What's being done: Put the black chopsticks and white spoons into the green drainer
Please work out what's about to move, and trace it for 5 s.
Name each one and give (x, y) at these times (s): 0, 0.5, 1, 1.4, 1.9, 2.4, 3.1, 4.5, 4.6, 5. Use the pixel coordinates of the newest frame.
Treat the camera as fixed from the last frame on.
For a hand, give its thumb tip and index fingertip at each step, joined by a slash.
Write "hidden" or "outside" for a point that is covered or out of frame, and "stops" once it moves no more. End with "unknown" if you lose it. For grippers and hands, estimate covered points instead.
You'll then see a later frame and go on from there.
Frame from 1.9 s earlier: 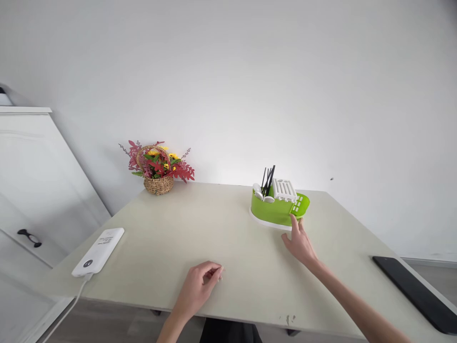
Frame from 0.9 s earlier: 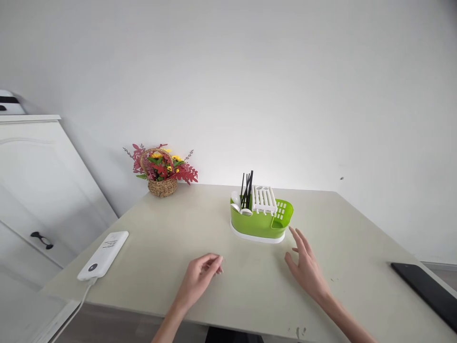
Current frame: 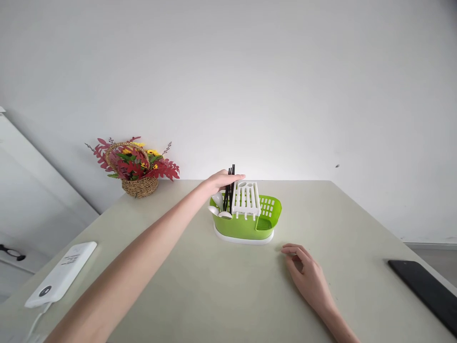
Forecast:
black chopsticks: (229, 190) (229, 191) (193, 170) (146, 224) (134, 261) (135, 262) (129, 267) stops
pair of white spoons: (220, 212) (220, 212) (220, 212) (220, 212) (220, 212) (220, 212) (220, 212) (215, 209) (209, 205) (181, 184)
left hand: (247, 180)/(239, 181) (238, 174)/(239, 181) (169, 144)/(173, 142) (156, 192)/(152, 189) (160, 221)/(163, 224) (164, 224)/(164, 221) (178, 214)/(178, 209) (224, 208)/(224, 207) (219, 200)/(218, 199) (169, 167)/(174, 173)

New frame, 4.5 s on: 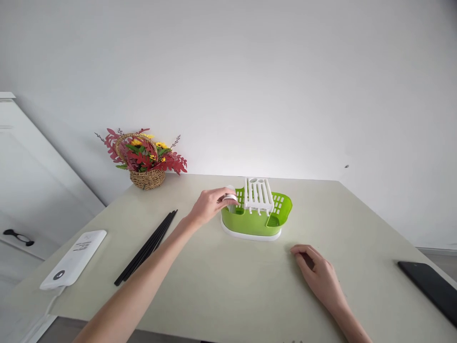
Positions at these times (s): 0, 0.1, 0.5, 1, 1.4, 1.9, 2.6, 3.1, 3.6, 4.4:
pair of white spoons: (231, 200) (226, 195) (197, 174) (174, 236) (177, 245) (182, 243) (177, 245) stops
white spoon: (230, 197) (230, 197) (230, 197) (230, 197) (230, 197) (230, 197) (230, 197) (235, 194) (204, 155) (203, 226)
left hand: (238, 201)/(236, 200) (233, 192)/(231, 191) (183, 158)/(186, 164) (186, 219)/(178, 220) (191, 227)/(179, 229) (196, 225)/(183, 228) (220, 189)/(215, 191) (238, 201)/(227, 202) (214, 144)/(209, 147) (202, 231)/(206, 226)

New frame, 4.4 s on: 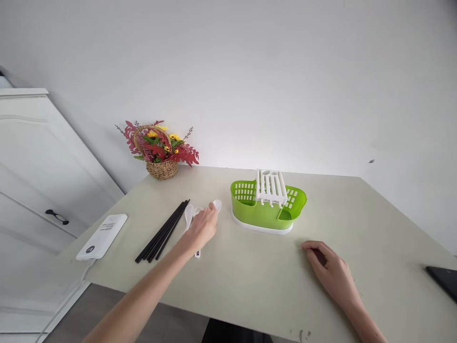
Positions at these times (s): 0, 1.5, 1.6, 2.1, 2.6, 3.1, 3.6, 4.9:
green drainer: (266, 205) (266, 205) (266, 205) (267, 203) (226, 183) (198, 180) (193, 183) (193, 183)
white spoon: (213, 214) (207, 221) (206, 224) (202, 236) stops
left hand: (212, 218)/(216, 214) (212, 228)/(213, 227) (222, 222)/(223, 220) (289, 207)/(288, 188) (228, 174)/(232, 163) (195, 173)/(195, 162) (237, 277)/(225, 300) (224, 272)/(212, 298)
right hand: (308, 250)/(303, 249) (309, 251)/(305, 250) (309, 251)/(306, 250) (309, 251)/(305, 250) (309, 251)/(305, 249) (309, 252)/(304, 250) (308, 253)/(303, 250) (309, 267)/(303, 261)

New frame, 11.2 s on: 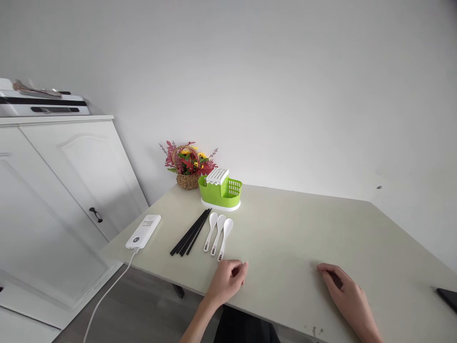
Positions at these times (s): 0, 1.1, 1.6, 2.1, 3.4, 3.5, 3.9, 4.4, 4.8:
black chopsticks: (191, 232) (195, 230) (194, 229) (193, 228) (261, 244) (260, 245) (261, 251) (264, 253) (264, 257)
left hand: (249, 263)/(239, 285) (193, 242)/(189, 233) unknown

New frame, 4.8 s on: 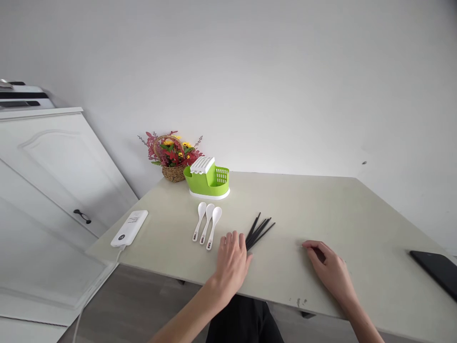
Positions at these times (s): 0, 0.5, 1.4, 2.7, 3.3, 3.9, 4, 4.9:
pair of white spoons: (204, 222) (204, 220) (207, 219) (208, 217) (209, 217) (231, 219) (257, 226) (286, 235)
white spoon: (214, 226) (214, 223) (213, 220) (214, 216) (214, 216) (235, 217) (262, 224) (294, 237)
left hand: (249, 252)/(246, 240) (211, 232)/(199, 223) (209, 226)/(203, 226) (207, 226)/(206, 227) (208, 226)/(206, 226) (229, 228)/(228, 226) (253, 235)/(251, 236) (283, 247)/(283, 244)
right hand: (309, 249)/(304, 247) (310, 249)/(305, 247) (309, 250)/(304, 247) (308, 249)/(303, 247) (309, 249)/(304, 247) (309, 247)/(304, 246) (309, 248)/(304, 246) (311, 244)/(313, 231)

